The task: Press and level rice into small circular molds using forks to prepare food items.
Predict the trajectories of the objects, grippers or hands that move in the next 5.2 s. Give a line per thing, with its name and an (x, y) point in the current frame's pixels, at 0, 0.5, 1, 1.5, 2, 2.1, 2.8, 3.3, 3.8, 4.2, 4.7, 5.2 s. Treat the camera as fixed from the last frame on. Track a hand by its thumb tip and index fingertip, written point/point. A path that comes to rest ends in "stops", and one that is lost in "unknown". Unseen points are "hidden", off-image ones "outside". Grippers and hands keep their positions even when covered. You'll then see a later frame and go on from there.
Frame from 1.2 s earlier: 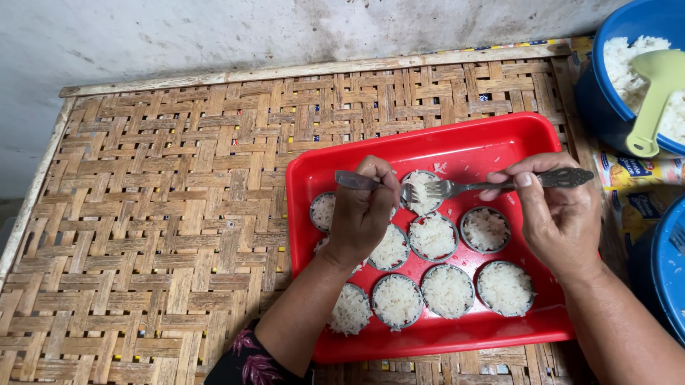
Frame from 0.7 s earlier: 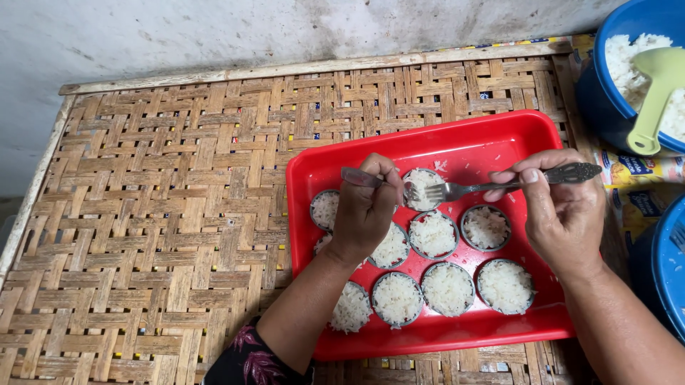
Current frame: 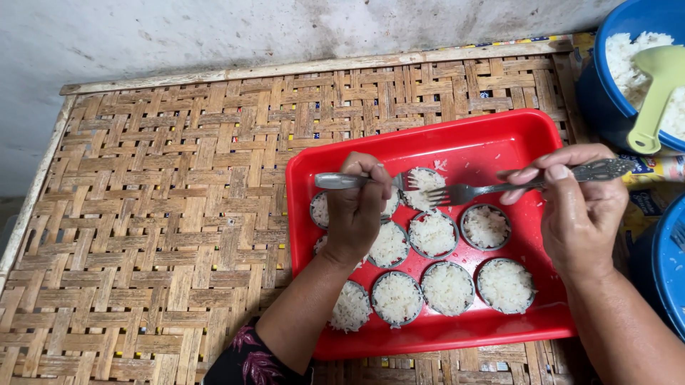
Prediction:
plain-handled metal fork: (366, 182) (379, 184) (377, 181) (364, 180) (375, 182) (374, 183) (364, 181) (347, 181) (368, 183) (370, 183) (369, 186) (382, 186)
ornate-handled metal fork: (531, 183) (521, 179) (513, 182) (508, 184) (506, 182) (501, 182) (503, 184) (493, 185) (490, 184) (494, 177) (486, 183) (520, 171)
left hand: (379, 186)/(383, 182) (390, 190)/(397, 188) (386, 189)/(393, 184) (374, 182)/(378, 179) (383, 189)/(391, 185) (384, 189)/(391, 185) (372, 184)/(379, 181) (359, 178)/(363, 176) (377, 188)/(384, 186) (378, 187)/(386, 186) (378, 192)/(387, 187) (392, 191)/(397, 187)
right hand: (549, 172)/(547, 162) (536, 169)/(535, 162) (529, 172)/(528, 165) (531, 172)/(529, 164) (526, 172)/(525, 166) (516, 175)/(516, 168) (515, 175)/(515, 169) (502, 179)/(499, 178) (499, 181)/(495, 177) (507, 173)/(508, 168) (502, 177)/(499, 172) (531, 163)/(534, 159)

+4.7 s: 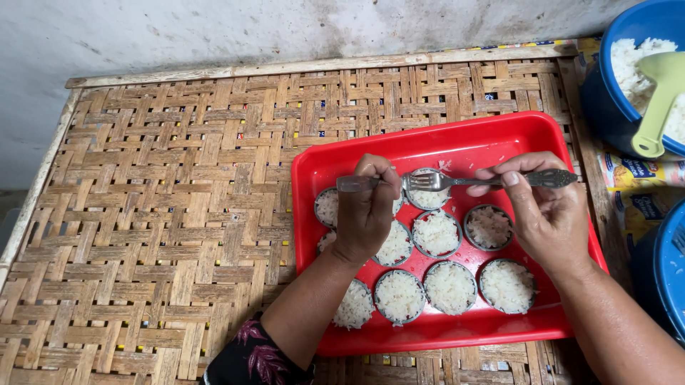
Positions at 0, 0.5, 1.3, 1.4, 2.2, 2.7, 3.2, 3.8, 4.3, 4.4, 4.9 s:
plain-handled metal fork: (377, 183) (390, 183) (397, 182) (396, 181) (394, 184) (390, 184) (382, 182) (399, 186) (395, 183) (387, 184) (379, 176)
ornate-handled metal fork: (493, 182) (528, 170) (518, 174) (537, 171) (529, 176) (533, 170) (544, 170) (532, 173) (517, 173) (519, 175) (515, 171)
left hand: (386, 189)/(395, 184) (399, 188)/(405, 184) (407, 188)/(413, 185) (405, 188)/(413, 184) (403, 191)/(410, 187) (399, 191)/(407, 187) (390, 187)/(399, 185) (405, 194)/(414, 190) (401, 191)/(408, 187) (398, 187)/(403, 186) (388, 182)/(394, 179)
right hand: (510, 176)/(507, 171) (539, 163)/(543, 159) (529, 170)/(530, 165) (547, 162)/(553, 158) (543, 163)/(547, 156) (551, 156)/(553, 153) (568, 156)/(570, 148) (553, 158)/(556, 155) (536, 162)/(539, 158) (537, 161)/(539, 156) (531, 161)/(535, 158)

